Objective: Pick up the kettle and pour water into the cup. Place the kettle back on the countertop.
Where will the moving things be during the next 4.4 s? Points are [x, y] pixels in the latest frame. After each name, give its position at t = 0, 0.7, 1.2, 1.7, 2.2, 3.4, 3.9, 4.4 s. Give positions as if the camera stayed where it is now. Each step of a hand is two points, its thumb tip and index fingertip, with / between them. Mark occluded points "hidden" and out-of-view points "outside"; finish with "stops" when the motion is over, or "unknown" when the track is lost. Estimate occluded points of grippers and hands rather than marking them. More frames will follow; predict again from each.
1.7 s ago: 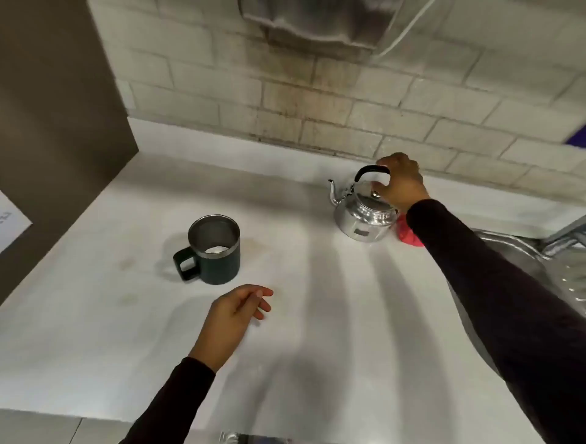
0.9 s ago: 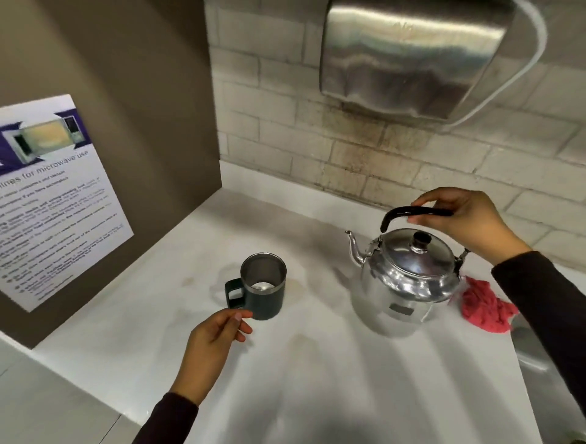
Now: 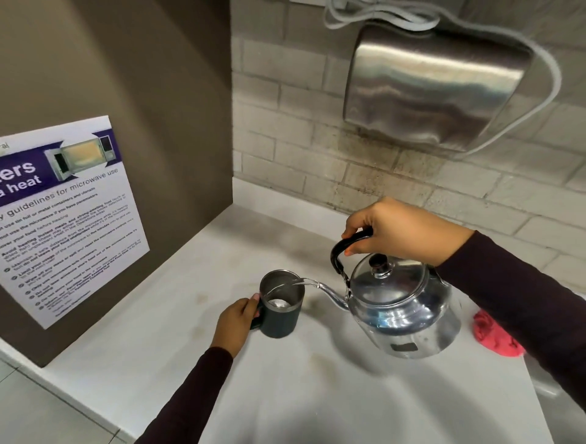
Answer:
silver kettle with black handle: [401, 307] [407, 304] [415, 305] [422, 301] [421, 296] [418, 345] [439, 300] [435, 290]
left hand: [255, 295]/[257, 316] [256, 295]/[252, 317] [256, 294]/[252, 318] [256, 294]/[255, 318] [256, 294]/[256, 317] [271, 286]/[277, 304] [347, 319]/[349, 340] [375, 324]/[379, 344]
right hand: [342, 252]/[343, 241] [332, 249]/[334, 237] [333, 250]/[335, 237] [334, 247]/[337, 234] [331, 244]/[333, 231] [417, 275]/[434, 279] [453, 256]/[465, 258] [441, 267]/[453, 266]

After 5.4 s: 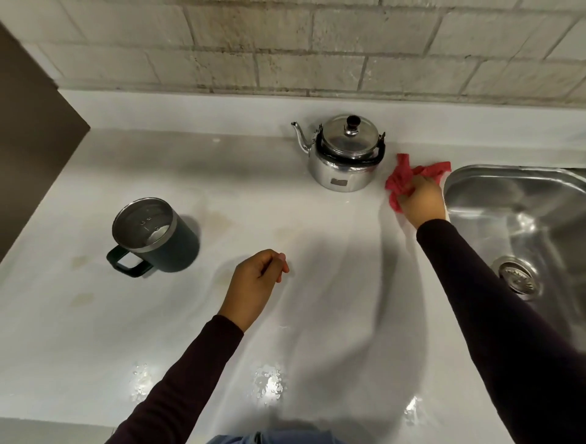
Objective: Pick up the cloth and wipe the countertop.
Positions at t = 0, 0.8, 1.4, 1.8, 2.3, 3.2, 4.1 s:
dark green metal mug: [155, 235] [155, 235] [154, 235] [155, 235] [138, 234] [31, 217] outside
red cloth: [411, 179] [153, 319] [274, 246] [179, 258] [252, 226] [208, 189] [120, 203]
left hand: [279, 254]/[285, 274] [132, 255]/[138, 274] [126, 244]/[133, 258] [126, 242]/[131, 256] [110, 249]/[111, 264] outside/[7, 254] outside
right hand: [404, 195]/[405, 197] [204, 291]/[230, 259] [281, 244]/[323, 229] [215, 269]/[214, 235] [276, 227]/[296, 206] [250, 188]/[259, 177] [176, 197]/[179, 188]

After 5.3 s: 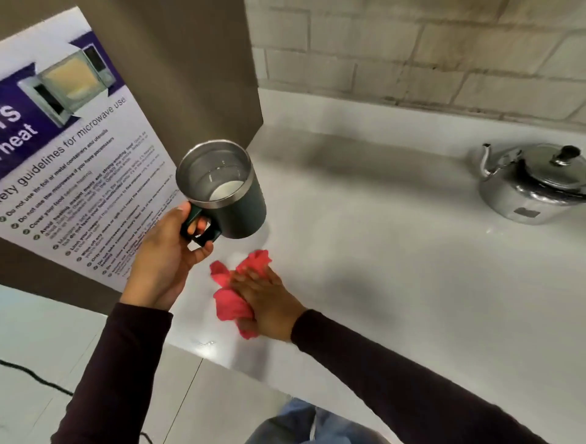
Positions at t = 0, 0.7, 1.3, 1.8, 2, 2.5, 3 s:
dark green metal mug: [223, 189] [341, 222] [343, 231] stops
red cloth: [240, 291] [424, 302] [421, 301] [423, 304] [442, 309] [581, 249] outside
left hand: [186, 202]/[190, 225] [314, 222]/[318, 237] [319, 228]/[321, 244] [334, 223]/[337, 242] [386, 238]/[390, 257] [523, 273]/[535, 293] [531, 267]/[549, 289]
right hand: [242, 321]/[226, 278] [402, 311]/[423, 275] [402, 314]/[421, 275] [407, 314]/[423, 282] [431, 324]/[443, 291] [569, 257]/[578, 239] outside

